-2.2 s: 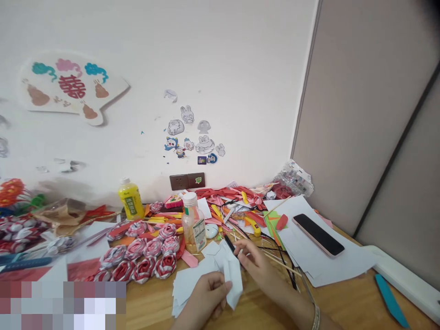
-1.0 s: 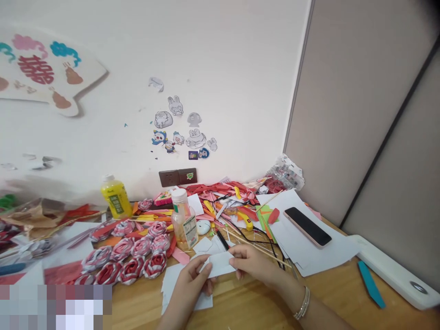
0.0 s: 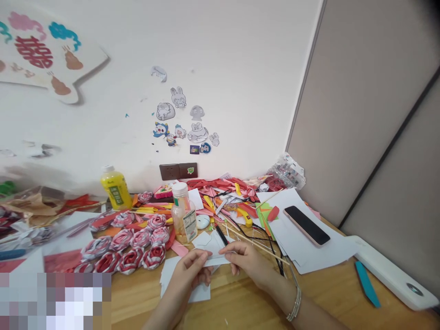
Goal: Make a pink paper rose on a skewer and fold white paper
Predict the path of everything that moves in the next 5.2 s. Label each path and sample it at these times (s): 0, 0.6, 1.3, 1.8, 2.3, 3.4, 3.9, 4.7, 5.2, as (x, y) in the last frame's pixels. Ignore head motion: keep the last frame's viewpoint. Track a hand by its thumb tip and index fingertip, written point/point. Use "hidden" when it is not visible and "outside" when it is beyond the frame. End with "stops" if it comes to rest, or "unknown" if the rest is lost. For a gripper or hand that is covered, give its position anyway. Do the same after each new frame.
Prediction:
white paper folded into a narrow strip: (217, 258) (219, 264) (219, 265) (219, 268) (221, 268) (220, 269) (219, 263) stops
left hand: (210, 253)/(212, 257) (214, 256)/(215, 263) (217, 261)/(216, 262) (219, 262)/(219, 272) (222, 265)/(221, 272) (218, 262)/(216, 270) (217, 261)/(216, 260) (220, 263)/(217, 260) (219, 259)/(214, 270)
right hand: (224, 255)/(219, 255) (225, 258)/(216, 257) (224, 260)/(221, 265) (222, 263)/(221, 268) (222, 262)/(223, 267) (227, 264)/(220, 267) (224, 262)/(216, 253) (221, 267)/(217, 260) (227, 260)/(227, 265)

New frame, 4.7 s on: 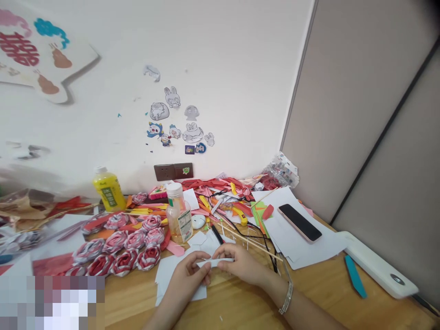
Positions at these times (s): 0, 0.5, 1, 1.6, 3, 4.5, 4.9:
white paper folded into a narrow strip: (216, 262) (214, 259) (208, 257) (205, 266) hidden (233, 235) (233, 235)
white paper piece with folded corners: hidden hidden hidden hidden (198, 265) (213, 279) (215, 280)
left hand: (216, 262)/(213, 259) (215, 258)/(210, 269) (201, 249)/(203, 261) (196, 252)/(203, 275) (189, 263)/(193, 268) (220, 264)/(214, 259) (226, 267)/(224, 279)
right hand: (217, 265)/(213, 259) (222, 259)/(223, 263) (218, 260)/(224, 275) (210, 273)/(219, 293) (225, 252)/(222, 258) (217, 254)/(217, 256) (219, 252)/(218, 257)

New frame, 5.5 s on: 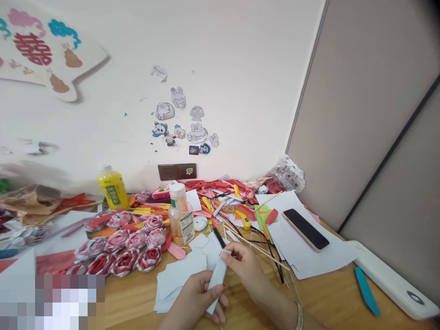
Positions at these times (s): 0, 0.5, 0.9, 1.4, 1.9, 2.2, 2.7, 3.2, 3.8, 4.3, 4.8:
white paper piece with folded corners: (217, 280) (219, 271) (217, 266) (220, 258) stops
left hand: (228, 281)/(222, 290) (227, 276)/(220, 291) (224, 273)/(220, 289) (218, 262)/(212, 276) (215, 261)/(213, 279) (215, 261)/(212, 281) (218, 266)/(213, 282) (217, 265)/(212, 287) (217, 265)/(212, 280) (214, 262)/(210, 282) (213, 266)/(213, 267)
right hand: (222, 254)/(222, 257) (224, 251)/(225, 256) (215, 268)/(214, 264) (225, 250)/(226, 253) (224, 251)/(225, 252) (225, 250)/(225, 252) (223, 255)/(224, 256) (222, 255)/(222, 255) (222, 253)/(225, 256) (220, 257)/(220, 255) (212, 267)/(212, 264)

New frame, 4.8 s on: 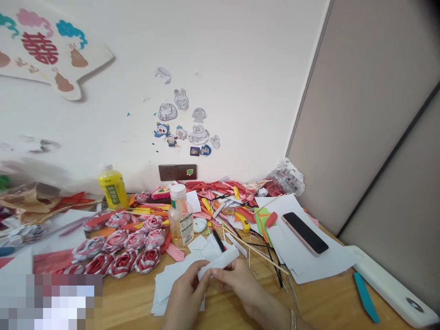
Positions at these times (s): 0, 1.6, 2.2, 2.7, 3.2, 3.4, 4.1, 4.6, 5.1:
white paper piece with folded corners: (219, 263) (218, 263) (218, 264) (218, 264) (217, 265) (216, 270) (216, 271) (216, 292) (210, 291)
left hand: (212, 269)/(212, 270) (213, 265)/(206, 282) unknown
right hand: (211, 270)/(210, 267) (232, 241)/(228, 270) (221, 253)/(226, 282) unknown

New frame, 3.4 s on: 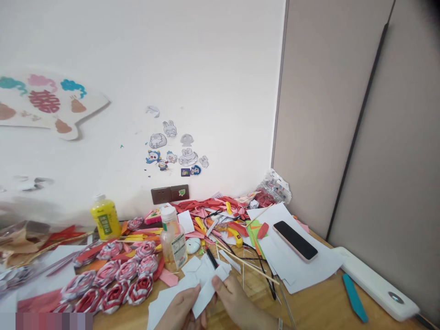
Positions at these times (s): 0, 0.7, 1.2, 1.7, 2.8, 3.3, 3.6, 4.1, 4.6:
white paper piece with folded corners: (209, 291) (209, 291) (210, 314) (204, 313) (204, 322) (206, 323) (208, 327) (207, 328) (205, 323)
left hand: (203, 282)/(208, 306) (212, 292)/(211, 311) (213, 292)/(215, 308) (210, 290)/(206, 308) (208, 290)/(205, 312) (207, 293)/(204, 313) (209, 297)/(202, 318) (209, 293)/(206, 311) (206, 289)/(206, 307)
right hand: (213, 275)/(215, 300) (212, 278)/(214, 288) (211, 293)/(209, 309) (206, 285)/(204, 294) (207, 290)/(209, 290) (209, 289)/(210, 293) (210, 287)/(212, 296) (211, 289)/(207, 283) (211, 290)/(207, 277)

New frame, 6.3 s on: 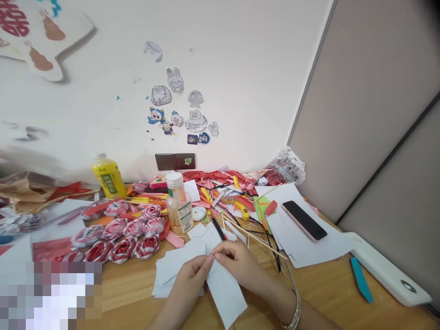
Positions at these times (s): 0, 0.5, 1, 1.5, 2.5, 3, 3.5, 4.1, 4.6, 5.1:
white paper piece with folded corners: (224, 288) (223, 289) (216, 291) (218, 291) (213, 278) (212, 280) (211, 277) (214, 284) stops
left hand: (219, 255)/(215, 276) (217, 256)/(213, 274) (209, 252)/(206, 270) (210, 254)/(205, 269) (215, 260)/(211, 276) (212, 261)/(207, 276) (212, 259)/(205, 277) (214, 262)/(209, 279) (216, 261)/(214, 276) (214, 259)/(208, 277)
right hand: (214, 255)/(210, 260) (214, 256)/(210, 258) (212, 263)/(221, 271) (213, 260)/(224, 269) (215, 255)/(208, 249) (213, 259)/(212, 258) (215, 254)/(214, 258) (213, 255)/(217, 261) stops

